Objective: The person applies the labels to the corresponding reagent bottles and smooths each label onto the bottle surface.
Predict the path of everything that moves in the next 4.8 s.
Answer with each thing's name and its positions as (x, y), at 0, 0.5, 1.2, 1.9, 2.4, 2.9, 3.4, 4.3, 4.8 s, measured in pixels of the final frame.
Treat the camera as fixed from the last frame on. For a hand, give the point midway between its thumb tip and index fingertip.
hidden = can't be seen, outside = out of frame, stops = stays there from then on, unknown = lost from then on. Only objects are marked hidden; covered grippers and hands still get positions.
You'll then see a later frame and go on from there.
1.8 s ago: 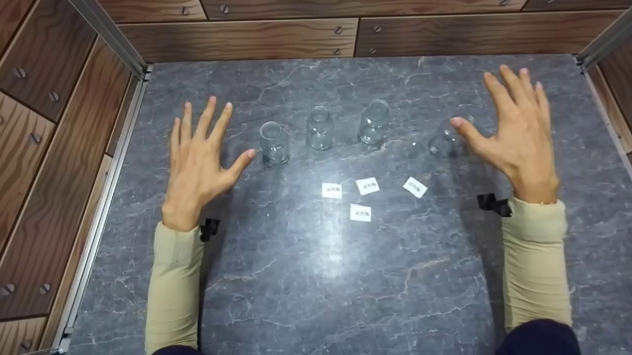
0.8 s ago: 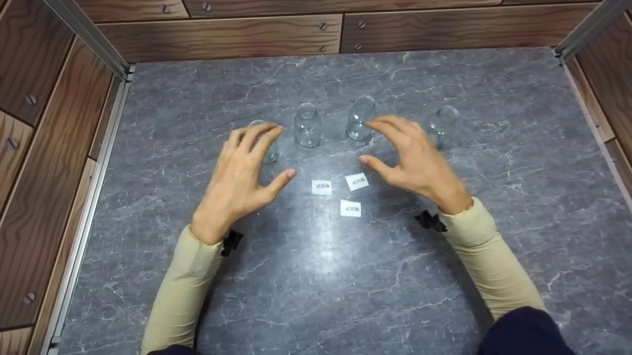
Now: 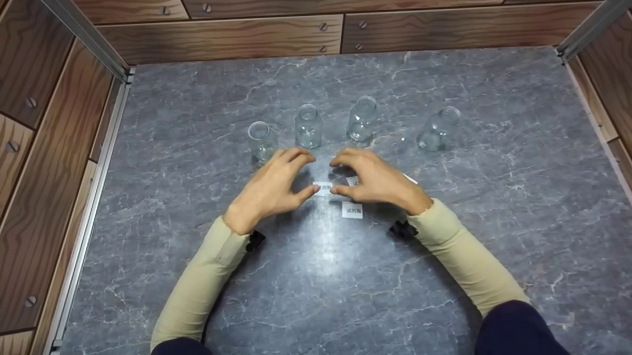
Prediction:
small printed label sticker: (323, 188) (323, 188) (323, 188) (323, 187) (324, 187) (325, 186) (322, 178) (304, 163) (292, 159)
left hand: (326, 179) (325, 187) (326, 192) (327, 193) (326, 193) (328, 188) (322, 180) (272, 145) (278, 156)
right hand: (340, 184) (336, 195) (337, 195) (336, 193) (339, 191) (342, 189) (340, 181) (322, 169) (311, 164)

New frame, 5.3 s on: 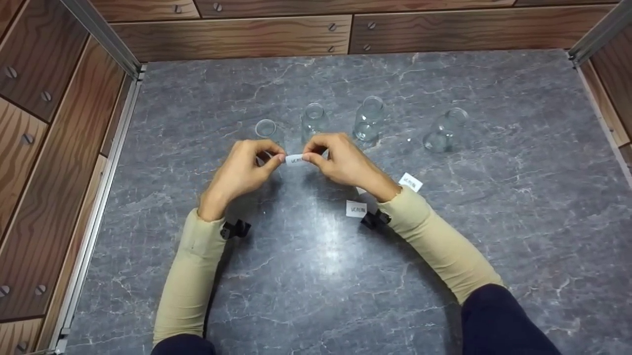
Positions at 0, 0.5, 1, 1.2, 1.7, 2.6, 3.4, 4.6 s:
small printed label sticker: (295, 159) (301, 163) (308, 160) (305, 160) (306, 160) (312, 158) (327, 149) (334, 146)
blank white label backing paper: hidden hidden hidden hidden hidden hidden (307, 152) (324, 181)
left hand: (296, 164) (302, 168) (307, 168) (309, 167) (314, 167) (315, 165) (305, 157) (322, 184)
right hand: (314, 164) (320, 167) (325, 164) (319, 170) (315, 171) (325, 167) (349, 157) (355, 155)

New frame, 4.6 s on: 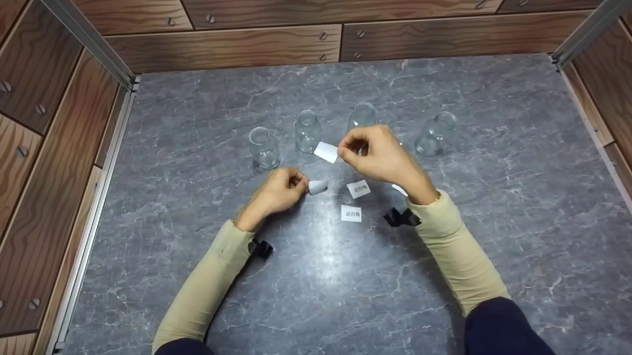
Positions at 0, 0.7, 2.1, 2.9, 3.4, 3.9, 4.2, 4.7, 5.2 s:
small printed label sticker: (327, 152) (327, 155) (314, 163) (320, 162) (318, 158) (317, 155) (310, 155) (285, 163) (274, 162)
left hand: (317, 189) (311, 181) (325, 181) (321, 176) (320, 171) (318, 169) (311, 166) (288, 173) (278, 172)
right hand: (348, 160) (350, 163) (335, 173) (335, 167) (338, 161) (334, 162) (328, 162) (305, 167) (294, 165)

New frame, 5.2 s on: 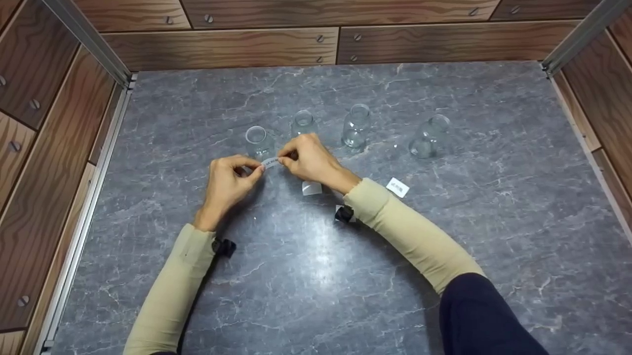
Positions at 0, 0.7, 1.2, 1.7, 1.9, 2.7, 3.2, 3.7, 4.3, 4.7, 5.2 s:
left hand: (273, 172) (270, 169) (269, 155) (271, 154) (271, 155) (269, 156) (272, 156) (273, 157) (273, 158) (267, 157) (264, 168)
right hand: (289, 165) (285, 163) (285, 164) (285, 163) (285, 163) (272, 162) (277, 161) (283, 164) (288, 158) (292, 157) (320, 168)

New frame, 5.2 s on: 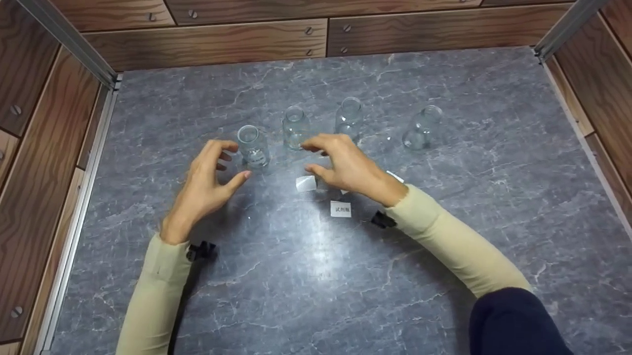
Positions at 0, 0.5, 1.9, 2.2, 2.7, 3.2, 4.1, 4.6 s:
small printed label sticker: (341, 209) (341, 209) (341, 209) (341, 209) (342, 209) (342, 202) (342, 179) (338, 172)
left hand: (256, 166) (287, 182) (345, 211) (345, 212) (344, 214) (342, 203) (339, 183) (334, 176)
right hand: (313, 164) (342, 189) (357, 214) (357, 214) (354, 210) (357, 203) (357, 183) (353, 176)

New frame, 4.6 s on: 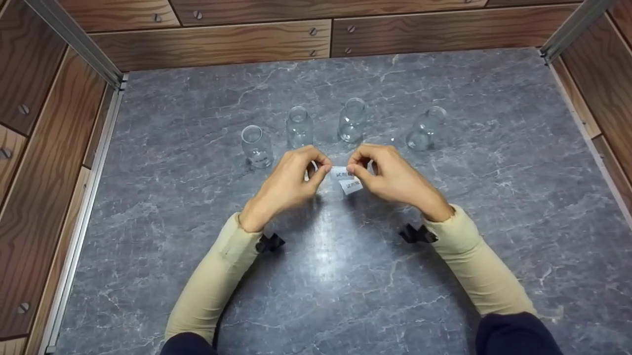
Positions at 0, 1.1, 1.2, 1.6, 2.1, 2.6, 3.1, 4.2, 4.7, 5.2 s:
small printed label sticker: (341, 173) (341, 173) (339, 170) (335, 169) (336, 169) (336, 168) (338, 167) (343, 161) (346, 157) (351, 153)
left hand: (337, 176) (338, 178) (338, 176) (340, 175) (343, 175) (345, 175) (344, 174) (336, 167) (331, 165) (326, 162)
right hand: (357, 177) (356, 174) (357, 170) (349, 178) (346, 178) (347, 178) (351, 177) (361, 170) (364, 168) (372, 164)

